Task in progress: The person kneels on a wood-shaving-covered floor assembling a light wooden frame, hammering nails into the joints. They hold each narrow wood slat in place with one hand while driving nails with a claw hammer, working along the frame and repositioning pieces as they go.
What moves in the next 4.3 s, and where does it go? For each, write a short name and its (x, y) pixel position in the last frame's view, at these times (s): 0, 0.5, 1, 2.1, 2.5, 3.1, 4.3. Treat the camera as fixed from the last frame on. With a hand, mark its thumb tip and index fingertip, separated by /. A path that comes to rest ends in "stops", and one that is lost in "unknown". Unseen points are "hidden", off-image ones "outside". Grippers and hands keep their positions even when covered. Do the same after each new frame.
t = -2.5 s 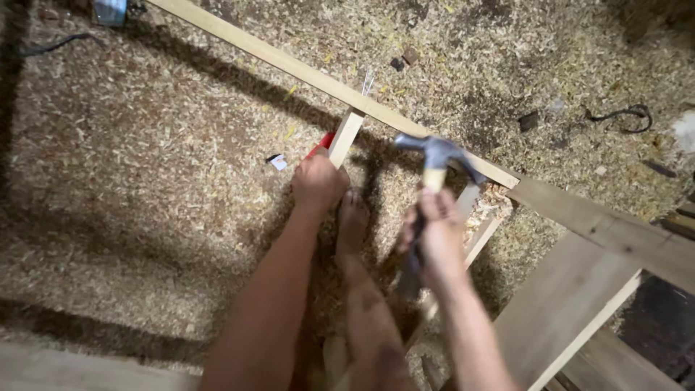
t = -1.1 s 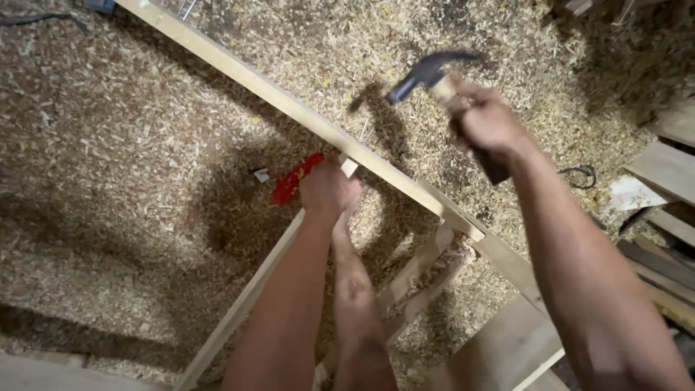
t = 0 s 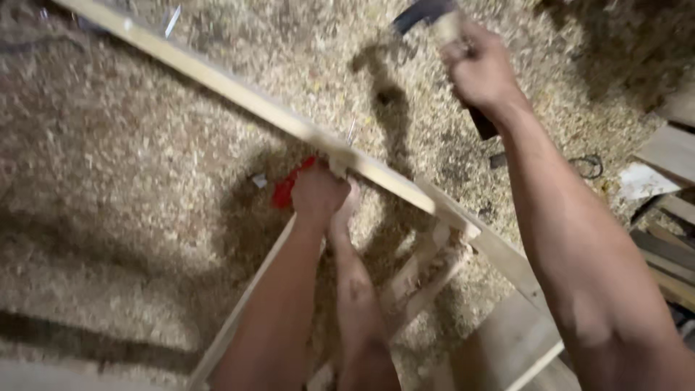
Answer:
claw hammer: (448, 33) (389, 91) (388, 88) (385, 85) (400, 86) (464, 48) (402, 137)
narrow wooden slat: (261, 277) (257, 277) (257, 274) (260, 268) (264, 259) (261, 265) (261, 272)
left hand: (343, 175)/(328, 168) (344, 181)/(328, 172) (337, 184)/(327, 185) (334, 184)/(321, 183) (333, 183)/(324, 180) stops
right hand: (452, 42)/(457, 5) (407, 107)/(390, 92) (399, 111)/(387, 85) (399, 99)/(380, 69) (402, 99)/(393, 89) (460, 67)/(461, 44) (410, 153)/(404, 130)

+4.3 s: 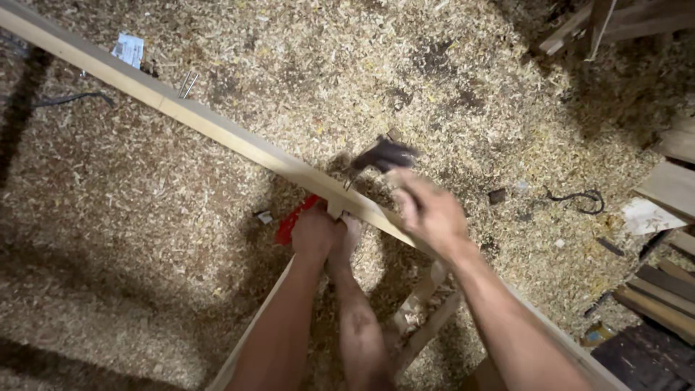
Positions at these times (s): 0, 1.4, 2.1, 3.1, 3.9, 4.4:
claw hammer: (400, 177) (457, 112) (383, 242) (365, 247) (449, 119) (441, 115)
narrow wooden slat: (264, 307) (261, 306) (260, 298) (267, 290) (263, 301) (265, 304)
left hand: (338, 217)/(327, 212) (341, 213)/(326, 212) (320, 237)/(306, 227) (315, 234)/(306, 225) (342, 209)/(323, 206) (350, 208)/(331, 207)
right hand: (407, 192)/(401, 171) (462, 127)/(449, 145) (375, 254)/(375, 252) (349, 257)/(365, 242) (445, 139)/(456, 112) (438, 120)/(430, 128)

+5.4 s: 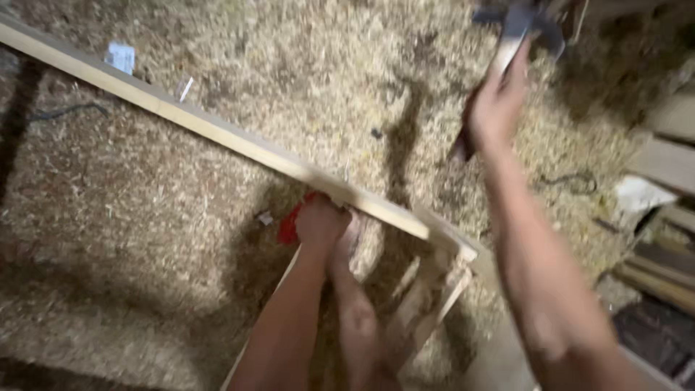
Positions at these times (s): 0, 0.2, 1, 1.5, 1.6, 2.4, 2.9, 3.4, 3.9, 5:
claw hammer: (503, 60) (405, 148) (439, 119) (385, 166) (412, 144) (401, 134) (385, 143) (433, 89) (398, 132) (432, 89)
narrow wooden slat: (265, 307) (267, 308) (269, 299) (267, 304) (267, 303) (309, 242) (309, 242) (272, 300) stops
left hand: (346, 207)/(328, 205) (346, 204)/(329, 201) (350, 203)/(324, 199) (350, 208)/(329, 208) (344, 221)/(332, 222) (336, 174)/(332, 168) (336, 177)/(330, 173) (330, 197)/(322, 196) (326, 231)/(302, 208) (326, 233)/(314, 222)
right hand: (468, 99)/(461, 92) (429, 157)/(415, 145) (428, 143)/(422, 122) (392, 167)/(381, 140) (409, 144)/(413, 109) (401, 141)/(406, 119) (398, 153)/(388, 141) (424, 100)/(418, 90) (405, 139)/(391, 127) (434, 99)/(422, 121)

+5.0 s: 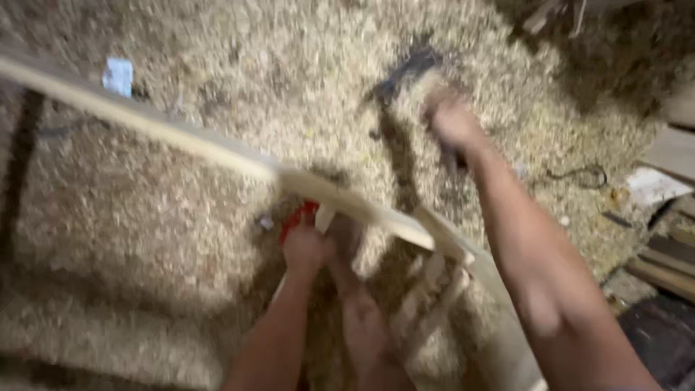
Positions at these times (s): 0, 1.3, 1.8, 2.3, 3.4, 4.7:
claw hammer: (429, 87) (371, 159) (378, 139) (443, 85) (394, 163) (214, 334)
narrow wooden slat: (274, 298) (274, 295) (268, 299) (273, 299) (279, 321) (288, 278)
left hand: (328, 233)/(316, 223) (334, 231)/(313, 224) (322, 233)/(310, 225) (328, 231)/(312, 224) (334, 223)/(332, 216) (236, 343)/(250, 331)
right hand: (431, 97)/(420, 119) (392, 144)/(382, 129) (385, 137)/(380, 141) (438, 97)/(444, 75) (400, 158)/(400, 131) (221, 340)/(231, 332)

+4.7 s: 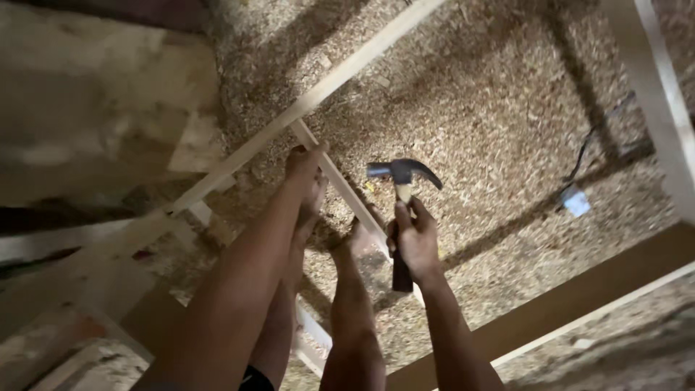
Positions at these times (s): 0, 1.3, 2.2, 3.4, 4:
claw hammer: (403, 198) (385, 141) (350, 143) (383, 123) (336, 51)
narrow wooden slat: (369, 222) (394, 243) (392, 225) (390, 226) (384, 235)
left hand: (330, 140)/(328, 151) (362, 163)/(347, 162) (358, 137)/(353, 145) (355, 142)/(338, 139) (348, 121)/(353, 117)
right hand: (398, 204)/(394, 209) (381, 140)/(379, 147) (343, 132)/(341, 137) (381, 122)/(377, 131) (332, 59)/(333, 33)

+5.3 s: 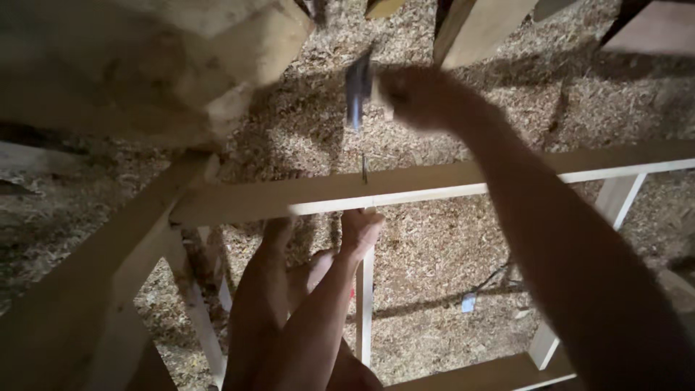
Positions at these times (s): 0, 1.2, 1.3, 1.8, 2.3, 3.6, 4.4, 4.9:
claw hammer: (375, 87) (383, 77) (370, 112) (382, 62) (472, 122) (392, 205) (380, 198) (405, 212)
left hand: (380, 213)/(374, 200) (385, 191)/(381, 181) (385, 191)/(382, 183) (386, 185)/(381, 179) (387, 193)/(378, 185) (362, 208)/(349, 209) (364, 222)/(358, 223) (372, 222)/(366, 212)
right hand: (378, 90)/(383, 101) (394, 67)/(385, 55) (384, 99)/(366, 82) (405, 117)/(372, 99) (467, 134)/(482, 107) (394, 200)/(394, 182) (383, 199)/(380, 178) (406, 215)/(408, 195)

